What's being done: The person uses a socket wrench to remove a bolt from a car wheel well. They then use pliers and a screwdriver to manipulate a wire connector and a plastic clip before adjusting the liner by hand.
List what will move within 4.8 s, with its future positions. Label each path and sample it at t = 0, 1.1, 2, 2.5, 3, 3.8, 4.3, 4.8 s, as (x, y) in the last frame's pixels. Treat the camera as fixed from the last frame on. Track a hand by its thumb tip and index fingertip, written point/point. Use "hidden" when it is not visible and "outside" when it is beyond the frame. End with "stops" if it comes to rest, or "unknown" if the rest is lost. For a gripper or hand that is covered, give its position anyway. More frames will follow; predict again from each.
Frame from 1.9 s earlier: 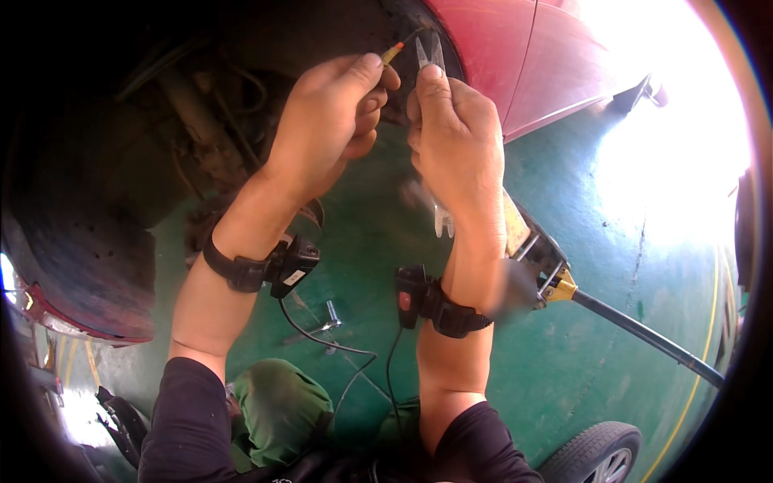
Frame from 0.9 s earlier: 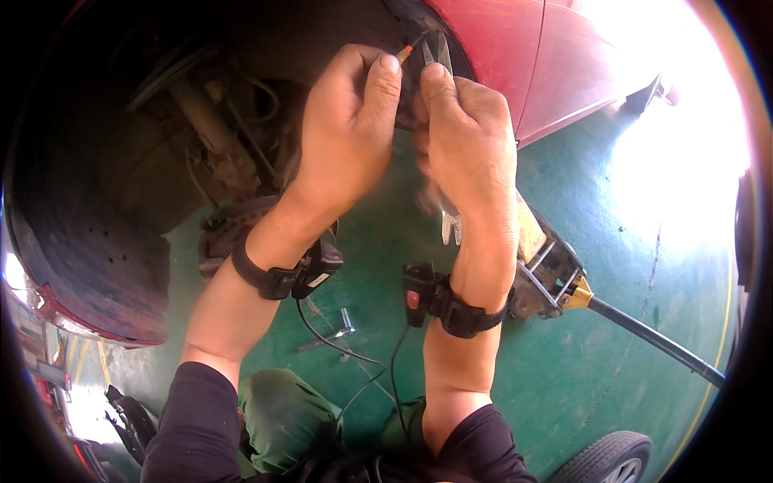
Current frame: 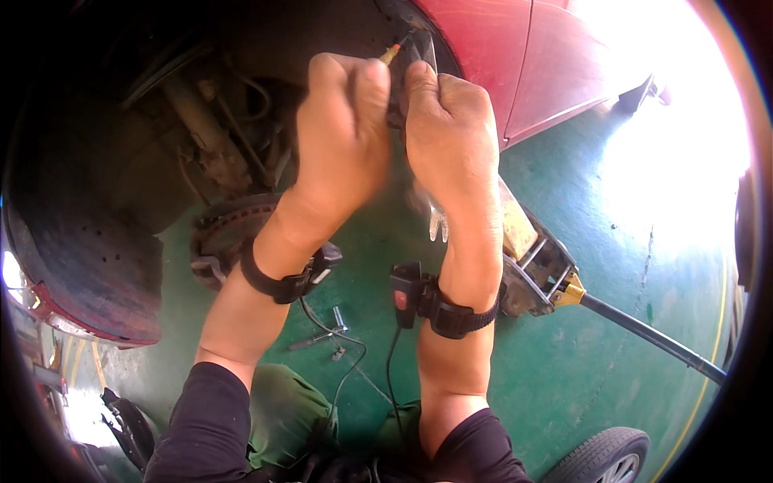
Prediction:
yellow and black screwdriver: (386, 57) (376, 63) (371, 71) (373, 76) (371, 72) (378, 71) (366, 73) (362, 71)
left hand: (383, 57)/(368, 69) (356, 66)/(368, 88) (337, 64)/(367, 97) (350, 68)/(383, 95) (343, 60)/(380, 89) (358, 69)/(387, 95) (337, 59)/(365, 98) (325, 55)/(362, 98)
right hand: (421, 66)/(411, 114) (413, 63)/(407, 109) (411, 62)/(404, 112) (414, 64)/(393, 111) (408, 65)/(405, 114) (407, 66)/(396, 115) (408, 62)/(404, 112) (417, 65)/(406, 109)

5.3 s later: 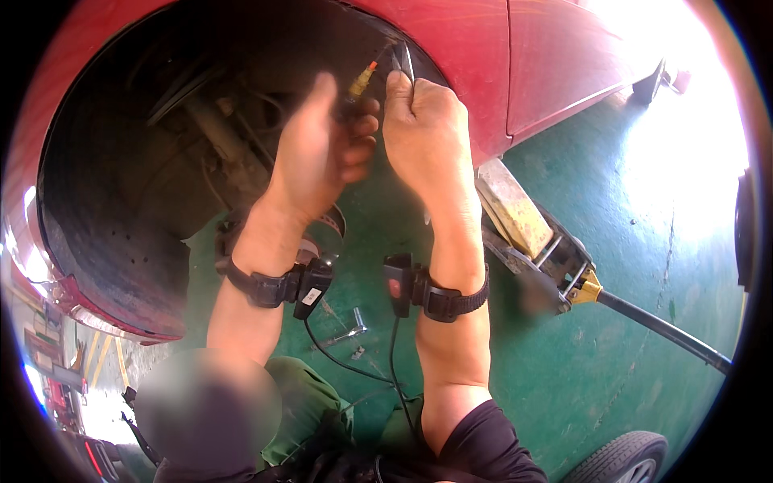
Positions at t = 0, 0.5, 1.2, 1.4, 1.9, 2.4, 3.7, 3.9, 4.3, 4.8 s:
yellow and black screwdriver: (359, 85) (359, 86) (363, 81) (370, 88) (377, 79) (375, 82) (341, 191) (360, 202) (387, 223) (393, 220)
forked metal clip pry tool: (414, 134) (415, 134) (418, 126) (425, 122) (413, 119) (415, 123) (435, 132) (467, 138) (462, 133) (461, 132)
black plastic wheel well liner: (329, 47) (329, 47) (329, 47) (329, 47) (329, 47) (329, 47) (329, 47) (329, 47) (333, 66) (338, 67)
left hand: (335, 83)/(363, 111) (338, 80)/(375, 99) (337, 74)/(367, 82) (348, 80)/(374, 98) (356, 86)/(390, 96) (338, 96)/(374, 117) (324, 185)/(346, 205) (340, 201)/(358, 213) (371, 220)/(381, 235) (381, 219)/(389, 232)
right hand: (399, 73)/(395, 116) (400, 72)/(396, 113) (403, 80)/(409, 113) (398, 91)/(400, 107) (376, 81)/(375, 85) (379, 88)/(377, 92) (428, 81)/(429, 88) (469, 100)/(472, 88) (459, 111)/(473, 82) (457, 111)/(473, 80)

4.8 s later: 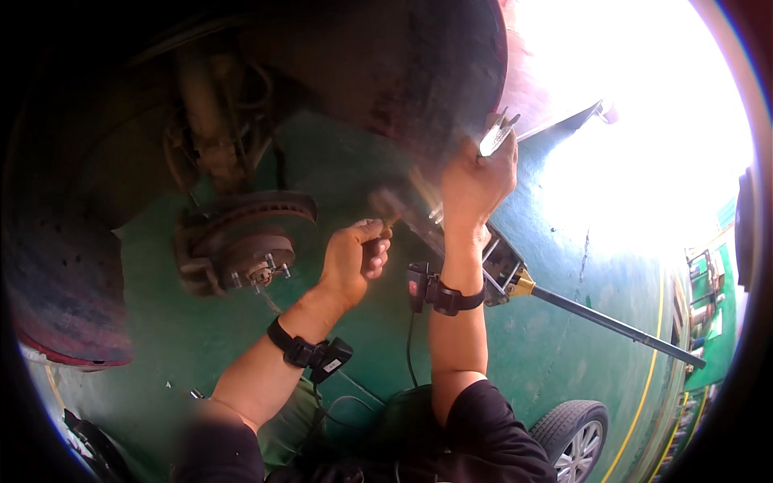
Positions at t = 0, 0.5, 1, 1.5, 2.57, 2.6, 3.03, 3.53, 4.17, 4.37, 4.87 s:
yellow and black screwdriver: (388, 223) (376, 209) hidden hidden hidden hidden hidden hidden hidden hidden hidden
forked metal clip pry tool: (478, 157) (468, 158) (471, 161) (412, 166) (425, 175) (425, 172) (424, 159) (462, 164) (408, 308) (378, 324) (377, 320)
black plastic wheel well liner: (429, 78) (436, 79) (447, 40) (390, 46) (397, 31) (395, 22) (387, 0) (383, 1) (416, 221) (374, 256) (318, 255)
left hand: (375, 221)/(384, 234) (364, 202)/(372, 215) (494, 97)/(463, 106) (428, 113)/(403, 88) (468, 95)/(409, 103) (474, 83)/(412, 89) (443, 59)/(414, 45) (464, 41)/(431, 41) (369, 124)/(378, 151) (320, 171)/(332, 197) (285, 182)/(304, 202)
right hand: (481, 140)/(499, 117) (471, 135)/(483, 123) (476, 140)/(486, 118) (409, 147)/(415, 123) (400, 168)/(406, 161) (401, 167)/(408, 162) (404, 153)/(408, 145) (446, 162)/(454, 171) (386, 296)/(390, 299) (374, 325)/(373, 326) (349, 306)/(357, 306)

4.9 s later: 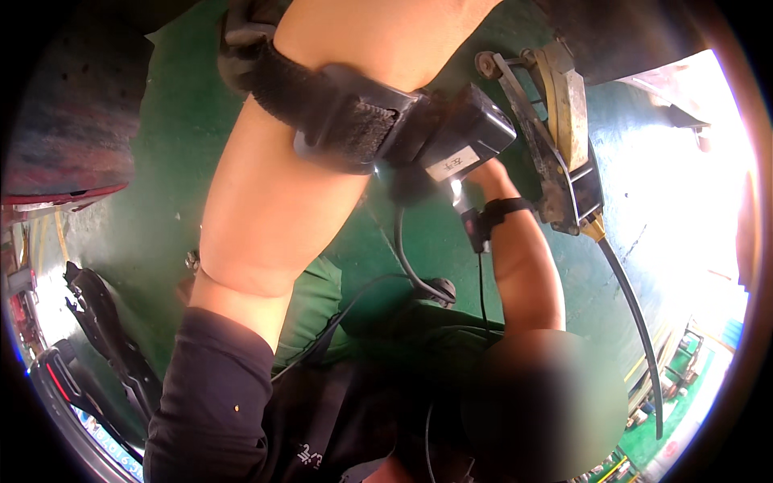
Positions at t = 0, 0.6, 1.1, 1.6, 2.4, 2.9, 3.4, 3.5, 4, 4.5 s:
forked metal clip pry tool: (457, 191) (516, 73) (592, 5) (648, 24) hidden hidden hidden hidden hidden hidden
right hand: (432, 161)/(439, 165) (509, 66)/(501, 72) (585, 1)/(570, 10) (643, 9)/(618, 7) unknown

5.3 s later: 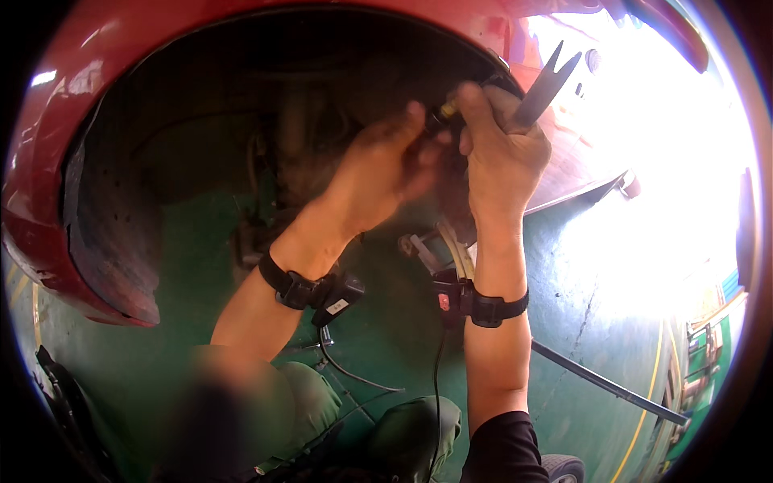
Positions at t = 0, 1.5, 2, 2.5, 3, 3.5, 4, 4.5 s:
yellow and black screwdriver: (446, 111) (442, 104) (448, 99) (435, 113) (441, 111) (451, 124) (492, 211) (488, 221)
forked metal clip pry tool: (519, 123) (509, 118) (489, 125) (492, 115) (495, 116) (498, 128) (528, 213) (515, 220)
left hand: (408, 99)/(441, 137) (403, 109)/(431, 138) (396, 98)/(436, 142) (399, 99)/(440, 141) (390, 95)/(432, 133) (422, 81)/(437, 98) (470, 61)/(486, 79) (452, 48)/(450, 79)
right hand: (467, 91)/(461, 96) (457, 81)/(450, 92) (437, 95)/(436, 99) (437, 88)/(441, 100) (440, 90)/(440, 101) (456, 103)/(460, 114) (513, 173)/(509, 201) (508, 188)/(505, 207)

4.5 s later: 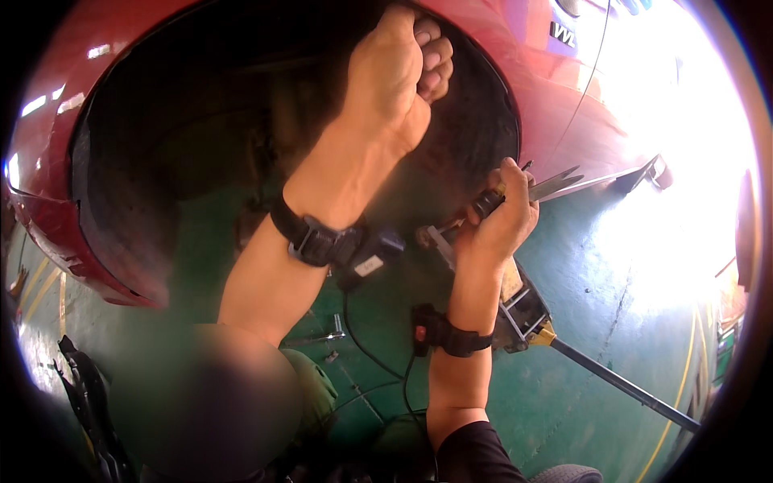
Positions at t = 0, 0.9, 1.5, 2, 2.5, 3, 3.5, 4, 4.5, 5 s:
yellow and black screwdriver: (492, 199) (486, 195) (485, 184) hidden hidden hidden hidden hidden hidden hidden
forked metal clip pry tool: (522, 197) (521, 193) (519, 186) (511, 181) (503, 178) stops
left hand: (416, 12)/(413, 41) (409, 0)/(430, 27) (382, 8)/(413, 26) (402, 4)/(418, 26) (395, 5)/(416, 26) (402, 5)/(424, 24) (394, 7)/(418, 27) (391, 9)/(411, 27) (385, 5)/(413, 31) (402, 8)/(416, 29)
right hand: (511, 161)/(509, 182) (503, 156)/(507, 186) (514, 148)/(510, 139) (500, 155)/(519, 147) (492, 158)/(510, 147) (490, 158)/(505, 141) stops

